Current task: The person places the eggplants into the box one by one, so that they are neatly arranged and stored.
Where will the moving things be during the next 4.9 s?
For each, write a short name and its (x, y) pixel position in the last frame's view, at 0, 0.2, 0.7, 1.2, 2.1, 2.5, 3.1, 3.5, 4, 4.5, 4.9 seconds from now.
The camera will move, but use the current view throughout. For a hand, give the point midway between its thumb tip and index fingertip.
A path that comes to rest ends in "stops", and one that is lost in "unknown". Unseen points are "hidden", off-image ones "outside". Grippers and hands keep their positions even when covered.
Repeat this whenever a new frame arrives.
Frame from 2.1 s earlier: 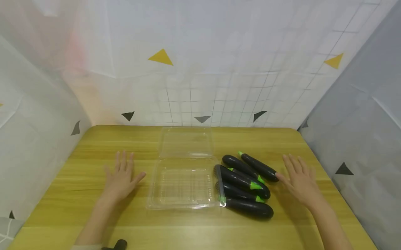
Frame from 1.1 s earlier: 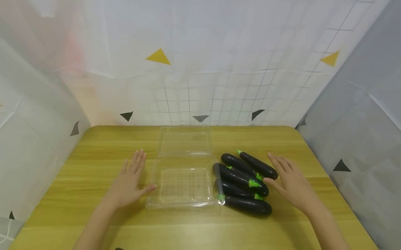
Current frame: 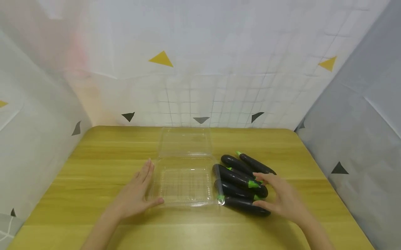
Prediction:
dark purple eggplant with green stem: (245, 205) (245, 205) (245, 205) (245, 205) (264, 203) (273, 191) (240, 177) (232, 174) (218, 173) (212, 170) (204, 168)
right hand: (258, 189) (257, 196) (256, 206) (256, 210) (278, 207) (286, 196) (254, 180) (245, 177) (231, 177) (225, 173) (216, 169)

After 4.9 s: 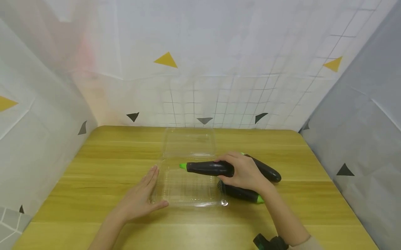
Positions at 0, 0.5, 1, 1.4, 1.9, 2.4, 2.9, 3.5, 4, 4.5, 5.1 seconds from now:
dark purple eggplant with green stem: (208, 168) (200, 166) (193, 167) stops
right hand: (220, 170) (213, 168) (205, 169) (202, 173) (202, 171) (202, 169) (209, 174) (227, 178) (234, 181) (241, 180) (245, 180)

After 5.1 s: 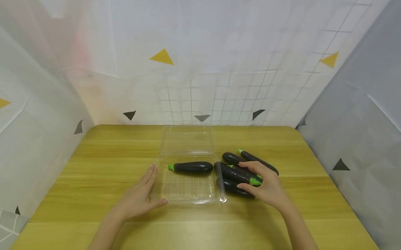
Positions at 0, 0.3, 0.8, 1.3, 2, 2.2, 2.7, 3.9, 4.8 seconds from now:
dark purple eggplant with green stem: (237, 174) (237, 174) (237, 174) (237, 175) (236, 174) (241, 171) (242, 164) (214, 170) (193, 175)
right hand: (244, 177) (245, 178) (246, 178) (245, 179) (246, 177) (250, 176) (254, 171) (227, 175) (207, 178)

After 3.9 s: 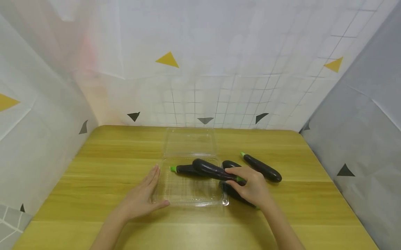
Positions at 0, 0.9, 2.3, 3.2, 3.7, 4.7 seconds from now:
dark purple eggplant with green stem: (217, 172) (196, 177) (189, 179) stops
right hand: (230, 178) (209, 180) (202, 177) (222, 181) (231, 182) (241, 186)

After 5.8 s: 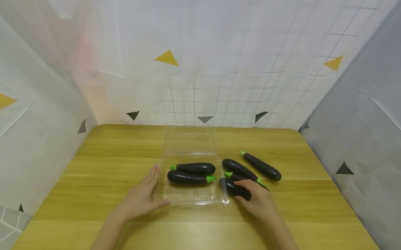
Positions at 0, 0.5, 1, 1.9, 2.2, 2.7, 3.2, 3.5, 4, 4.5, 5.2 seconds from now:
dark purple eggplant with green stem: (241, 192) (241, 192) (243, 190) (248, 181) (246, 180) (243, 178) (241, 177) (240, 178) (239, 177) (237, 176) (236, 175)
right hand: (239, 191) (238, 191) (242, 189) (249, 180) (248, 180) (244, 179) (243, 178) (243, 179) (241, 179) stops

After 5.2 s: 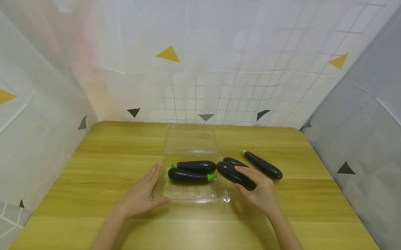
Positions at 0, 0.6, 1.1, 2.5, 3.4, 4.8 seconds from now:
dark purple eggplant with green stem: (239, 176) (228, 174) (214, 173) (193, 182) (191, 190) (191, 190)
right hand: (240, 178) (228, 174) (214, 175) (192, 183) (192, 189) (217, 184)

